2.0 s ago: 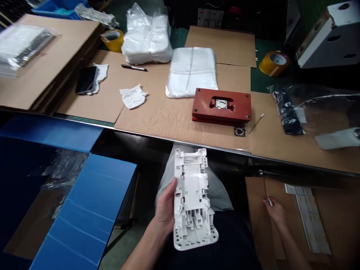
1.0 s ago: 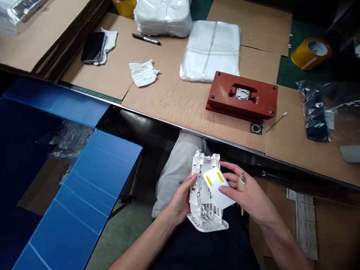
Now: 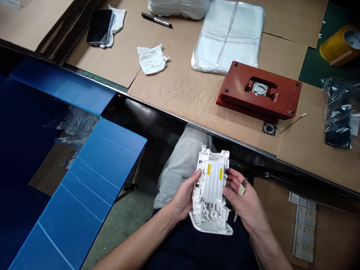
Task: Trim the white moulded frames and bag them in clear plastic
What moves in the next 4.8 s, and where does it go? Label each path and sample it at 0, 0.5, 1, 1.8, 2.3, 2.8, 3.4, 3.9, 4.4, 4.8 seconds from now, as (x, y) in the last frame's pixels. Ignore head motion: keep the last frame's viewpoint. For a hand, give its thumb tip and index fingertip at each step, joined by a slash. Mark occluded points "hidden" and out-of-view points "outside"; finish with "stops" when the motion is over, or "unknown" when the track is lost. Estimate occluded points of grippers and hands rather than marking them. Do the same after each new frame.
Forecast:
white moulded plastic frame: (211, 191) (213, 194) (212, 196) (213, 194) (213, 194) (208, 193) (207, 208) (204, 207) stops
metal plate with yellow strips: (214, 181) (215, 183) (214, 185) (215, 184) (214, 185) (211, 184) (208, 199) (206, 197) (206, 196) (205, 201)
trimming knife with taped handle: (241, 191) (240, 191) (237, 192) (232, 190) (232, 191) (233, 193) (230, 212) (232, 207) (231, 207) (225, 216)
left hand: (203, 169)/(213, 169) (205, 171)/(219, 173) (203, 172)/(218, 174) (206, 174)/(214, 170) (206, 174)/(213, 169) (207, 180)/(205, 167) (220, 223)/(202, 174) (213, 209)/(197, 177) (211, 208)/(196, 175) (217, 225)/(198, 171)
right hand: (222, 187)/(226, 169) (222, 189)/(221, 171) (221, 193)/(219, 172) (219, 190)/(219, 170) (221, 195)/(219, 170) (216, 192)/(213, 175) (213, 209)/(212, 185) (214, 208)/(211, 182) (216, 202)/(210, 183) (209, 208)/(212, 182)

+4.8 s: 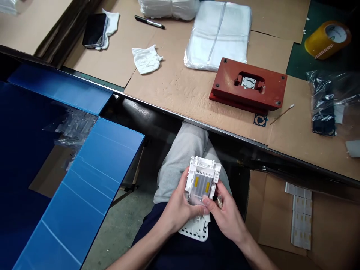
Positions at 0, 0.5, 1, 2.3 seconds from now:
metal plate with yellow strips: (200, 190) (198, 188) (198, 193) (196, 202)
trimming knife with taped handle: (220, 202) (219, 196) (223, 201) (219, 215)
left hand: (212, 209)/(193, 163) (207, 205)/(189, 164) (209, 196)/(197, 168) (207, 205)/(197, 189)
right hand: (205, 196)/(208, 173) (205, 191)/(205, 171) (207, 191)/(205, 177) (203, 203)/(201, 192)

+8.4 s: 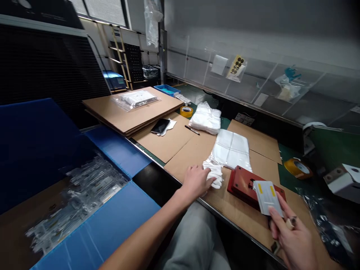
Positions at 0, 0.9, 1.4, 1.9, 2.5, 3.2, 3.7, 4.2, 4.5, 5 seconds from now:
white moulded plastic frame: (211, 175) (206, 174) (210, 177) outside outside outside outside outside outside outside
metal plate with yellow strips: hidden (209, 171) (213, 171) (226, 259) outside outside outside outside outside outside
metal plate with yellow strips: (268, 198) (301, 229) (320, 247) stops
trimming knife with taped handle: (285, 231) hidden hidden (264, 269) outside outside outside (296, 267) (293, 250) (291, 230)
left hand: (214, 180)/(209, 174) (191, 151)/(188, 149) (219, 178)/(213, 161) (244, 257)/(225, 231) outside/(232, 269) outside outside/(217, 260) (242, 260)/(222, 240) (240, 267)/(222, 247) outside/(224, 251)

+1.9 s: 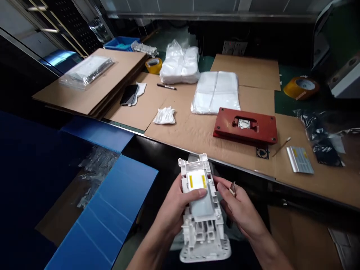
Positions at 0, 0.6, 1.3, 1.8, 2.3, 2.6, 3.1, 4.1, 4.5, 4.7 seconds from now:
white moulded plastic frame: (201, 208) (219, 234) (211, 235) (201, 227) (202, 209) (201, 212) (201, 221) (208, 223) (201, 200) (203, 201)
metal plate with yellow strips: (199, 192) (215, 214) (211, 233) (200, 218) (201, 203) (200, 208) (201, 212) (205, 209) hidden hidden
trimming knife with taped handle: (232, 191) (243, 206) (237, 232) (265, 206) (269, 181) (271, 168) (273, 154) (308, 190) (251, 215) (242, 216)
black square gasket: (262, 152) (262, 152) (262, 152) (262, 152) (262, 152) (260, 155) (260, 154) (289, 160) (219, 206) (207, 205)
left hand: (206, 189)/(198, 173) (220, 210)/(209, 196) (222, 229)/(211, 206) (212, 210)/(199, 193) (210, 190)/(201, 179) (209, 195)/(201, 184) (209, 204)/(201, 187) (208, 198)/(203, 186) (207, 205)/(201, 200) (207, 207)/(204, 197)
right hand: (217, 183)/(210, 176) (228, 201)/(220, 196) (217, 226)/(213, 212) (246, 194)/(239, 187) (266, 158)/(261, 153) (266, 159)/(264, 152) (264, 154)/(263, 152) (288, 171)/(293, 161) (229, 203)/(229, 181) (220, 205)/(222, 183)

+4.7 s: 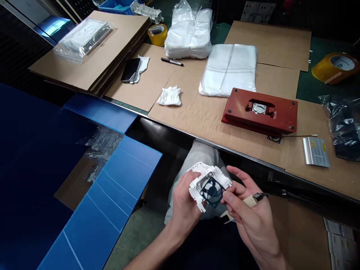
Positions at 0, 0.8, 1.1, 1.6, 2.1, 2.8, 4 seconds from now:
white moulded plastic frame: (207, 184) (206, 183) (207, 182) (207, 181) (209, 182) (304, 109) (302, 60)
trimming knife with taped handle: (249, 202) (247, 202) (247, 202) (246, 201) (243, 200) outside hidden
left hand: (211, 191)/(208, 181) (209, 193)/(208, 177) (209, 192)/(208, 177) (209, 190)/(210, 178) (210, 187)/(209, 180) (247, 151)/(231, 134) (224, 150)/(222, 146)
right hand: (226, 190)/(229, 169) (225, 187)/(230, 169) (224, 188)/(230, 168) (224, 186)/(231, 168) (223, 189)/(230, 167) outside (316, 76)/(309, 23)

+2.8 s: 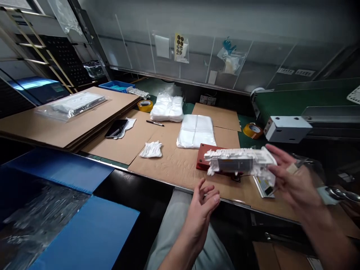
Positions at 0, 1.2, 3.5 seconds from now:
white moulded plastic frame: (241, 163) (228, 142) hidden
trimming knife with taped handle: (292, 169) hidden (199, 179)
left hand: (217, 196)/(206, 182) (202, 198)/(201, 194) unknown
right hand: (264, 167)/(263, 148) (235, 150)/(225, 128) (180, 179)/(185, 184)

